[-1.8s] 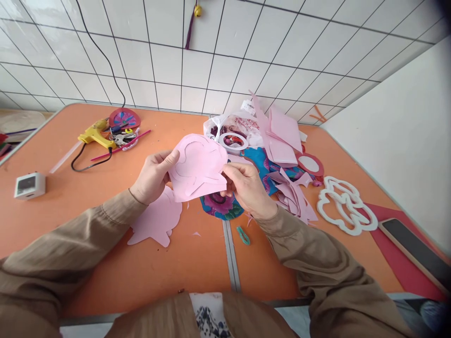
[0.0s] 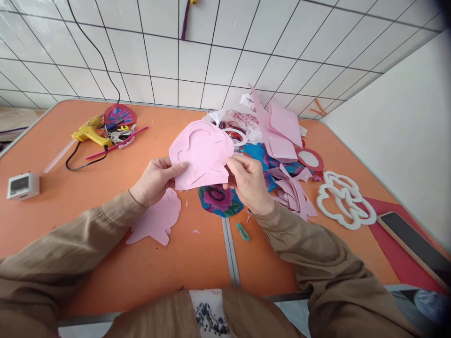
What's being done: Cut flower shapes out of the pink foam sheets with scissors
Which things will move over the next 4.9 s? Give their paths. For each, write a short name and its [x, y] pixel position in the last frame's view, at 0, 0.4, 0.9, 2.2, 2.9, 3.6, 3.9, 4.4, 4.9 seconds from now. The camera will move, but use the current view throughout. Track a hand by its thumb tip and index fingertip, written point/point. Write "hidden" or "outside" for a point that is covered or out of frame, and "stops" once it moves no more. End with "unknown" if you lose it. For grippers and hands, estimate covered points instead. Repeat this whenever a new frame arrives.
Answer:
left hand: [191, 164]/[188, 172] [191, 163]/[189, 171] [192, 165]/[188, 171] [193, 167]/[192, 171] [192, 166]/[193, 169] [195, 170]/[193, 175] [193, 170]/[193, 175] [195, 173]/[193, 180] [195, 178]/[196, 187]
right hand: [225, 160]/[230, 177] [224, 160]/[228, 178] [223, 157]/[226, 178] [222, 158]/[230, 175] [217, 164]/[221, 176] [216, 166]/[221, 178] [223, 158]/[224, 180] [215, 168]/[221, 176] [212, 171]/[217, 181]

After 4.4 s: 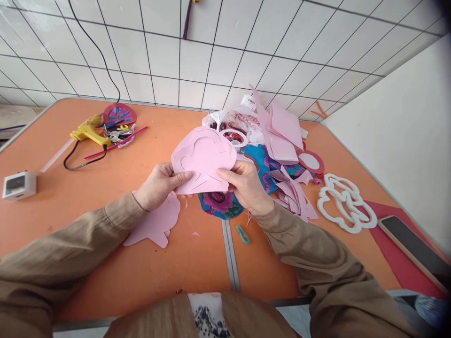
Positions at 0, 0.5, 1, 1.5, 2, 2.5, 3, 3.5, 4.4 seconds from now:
pink foam sheets with flower template: [204, 161] [201, 166] [198, 171] [198, 171] [197, 171] [198, 173] [198, 173] [200, 170] [202, 168]
left hand: [195, 174]/[193, 181] [196, 179]/[196, 188] [195, 175]/[198, 171] [196, 174]/[198, 169] [196, 175]/[197, 173] [198, 176]/[199, 173] [197, 175]/[198, 174] [193, 175]/[198, 190] [202, 187]/[199, 196]
right hand: [215, 170]/[221, 178] [212, 172]/[217, 182] [209, 177]/[215, 185] [209, 177]/[215, 186] [232, 154]/[228, 175] [219, 164]/[226, 178] [220, 163]/[226, 180] [222, 161]/[229, 179] [223, 160]/[232, 178]

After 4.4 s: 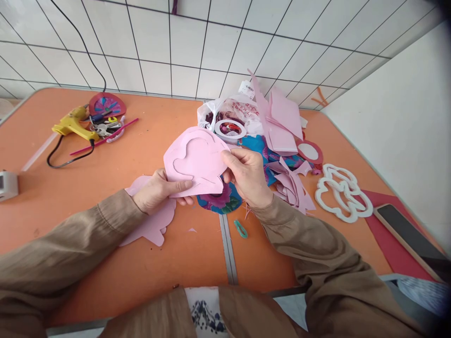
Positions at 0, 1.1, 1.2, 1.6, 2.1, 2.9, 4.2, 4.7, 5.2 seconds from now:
pink foam sheets with flower template: [197, 162] [187, 191] [186, 195] [184, 199] [182, 199] [177, 188] [173, 181] [175, 186] [176, 187]
black-handled scissors: hidden hidden hidden hidden hidden hidden [214, 174] [229, 141] [219, 158]
left hand: [197, 183]/[195, 192] [190, 166]/[182, 177] [190, 166]/[184, 177] [189, 166]/[185, 174] [187, 163]/[181, 171] [175, 154]/[173, 156] [167, 147]/[165, 155] [169, 149]/[167, 157] [177, 154]/[172, 165]
right hand: [220, 153]/[229, 172] [208, 171]/[224, 188] [208, 173]/[223, 190] [206, 171]/[222, 191] [230, 148]/[214, 185] [224, 161]/[209, 188] [215, 180]/[206, 170] [230, 161]/[217, 138] [224, 161]/[217, 150]

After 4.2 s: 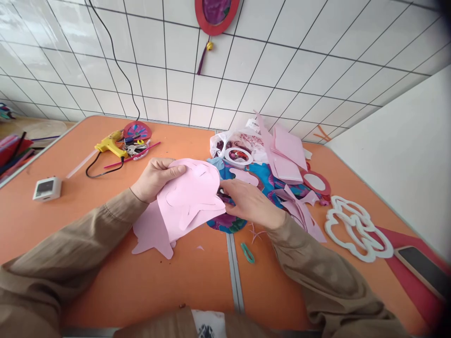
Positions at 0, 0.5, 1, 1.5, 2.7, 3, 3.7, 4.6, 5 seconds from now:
pink foam sheets with flower template: [190, 196] [192, 200] [192, 202] [191, 200] [195, 211] [211, 270] [205, 234] stops
black-handled scissors: [223, 194] [239, 167] [229, 180] [223, 193] [236, 174] [239, 172] [241, 182] [235, 182] [238, 177]
left hand: [189, 168]/[185, 174] [191, 170]/[188, 176] [196, 174]/[190, 182] [193, 170]/[188, 177] [197, 177]/[194, 185] [224, 226]/[210, 236] [210, 196]/[200, 210] [211, 196]/[209, 204] [211, 195]/[208, 202]
right hand: [225, 200]/[217, 190] [240, 184]/[229, 164] [234, 184]/[228, 173] [226, 197]/[214, 190] [230, 178]/[224, 169] [232, 182]/[226, 170] [223, 206]/[230, 185] [219, 201]/[227, 186] [222, 197]/[229, 182]

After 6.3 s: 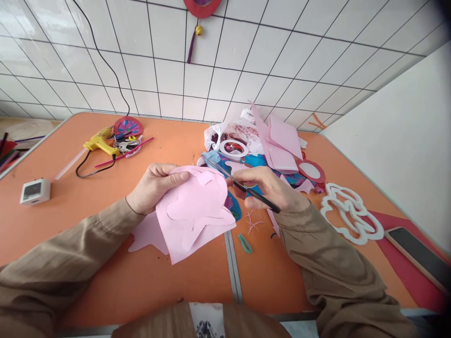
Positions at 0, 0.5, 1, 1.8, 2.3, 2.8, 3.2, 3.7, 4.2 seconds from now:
black-handled scissors: [233, 180] [240, 165] [236, 182] [236, 185] stops
right hand: [242, 206]/[226, 191] [241, 178]/[227, 174] [245, 204]/[227, 193] [243, 207]/[228, 196] [244, 209]/[228, 198] [244, 211]/[230, 199] [245, 211]/[230, 198] [246, 210]/[232, 199] [243, 212]/[232, 199]

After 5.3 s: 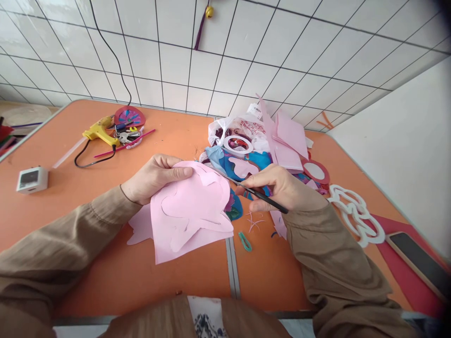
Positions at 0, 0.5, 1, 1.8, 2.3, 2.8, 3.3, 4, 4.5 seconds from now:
pink foam sheets with flower template: [190, 210] [193, 216] [176, 181] [185, 203] [194, 218] [198, 220] [197, 217] [201, 218] [204, 213]
black-handled scissors: [240, 185] [239, 189] [234, 177] [224, 195] hidden hidden hidden hidden hidden
left hand: [198, 171]/[192, 180] [203, 178]/[199, 184] [181, 151]/[175, 157] [193, 166]/[187, 172] [205, 181]/[203, 184] [209, 185]/[206, 188] [208, 182]/[202, 187] [208, 184]/[205, 189] [206, 184]/[205, 190]
right hand: [244, 211]/[236, 198] [243, 217]/[238, 204] [234, 199]/[231, 179] [229, 203]/[222, 199] [218, 187]/[210, 180] [216, 186]/[216, 192] [233, 171]/[218, 187] [217, 189]/[221, 195] [218, 187]/[225, 194]

